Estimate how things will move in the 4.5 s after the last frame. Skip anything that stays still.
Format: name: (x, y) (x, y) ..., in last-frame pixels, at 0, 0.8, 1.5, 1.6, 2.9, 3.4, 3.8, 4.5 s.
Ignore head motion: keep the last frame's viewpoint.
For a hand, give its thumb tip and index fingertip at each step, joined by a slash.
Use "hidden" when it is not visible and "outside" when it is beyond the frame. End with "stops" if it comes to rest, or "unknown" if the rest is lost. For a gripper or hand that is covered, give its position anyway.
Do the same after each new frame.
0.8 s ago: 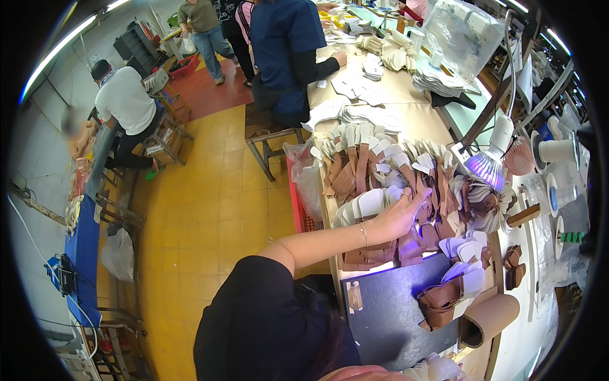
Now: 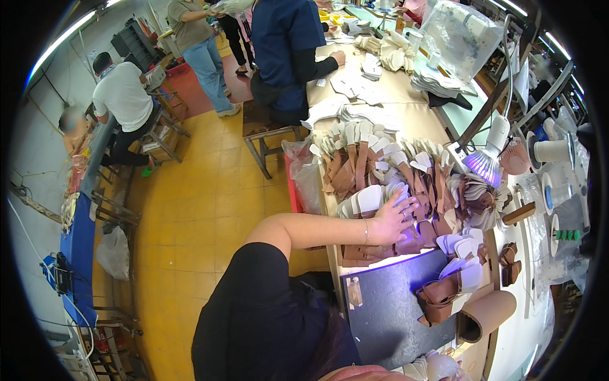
clear plastic bottle: hidden hidden hidden hidden (451, 366) (453, 328) (451, 321) (453, 322)
small stack of brown and white leather pieces: (453, 285) (453, 285) (453, 285) (453, 285) (452, 283) (453, 274) (450, 280) (456, 262)
left hand: (403, 237)/(412, 221) (410, 249)/(418, 237) (419, 255)/(411, 245) (417, 263)/(412, 247) (449, 289)/(445, 272) (449, 279)/(447, 266) (444, 278)/(445, 272) (455, 265)/(465, 229)

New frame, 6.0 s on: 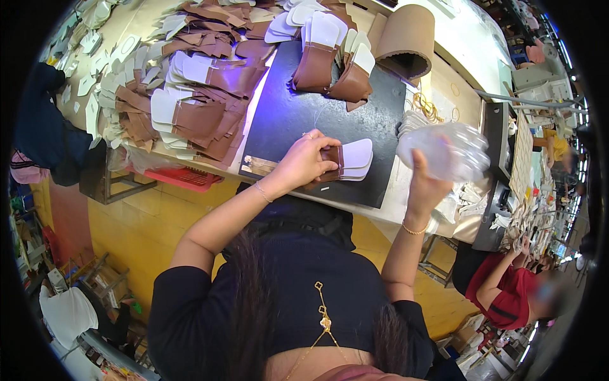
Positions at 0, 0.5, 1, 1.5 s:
clear plastic bottle: (444, 152) (420, 137) (365, 105) (448, 135)
right hand: (402, 148)/(426, 135) (374, 145)/(399, 125) (343, 128)/(373, 113) (411, 132)/(445, 114)

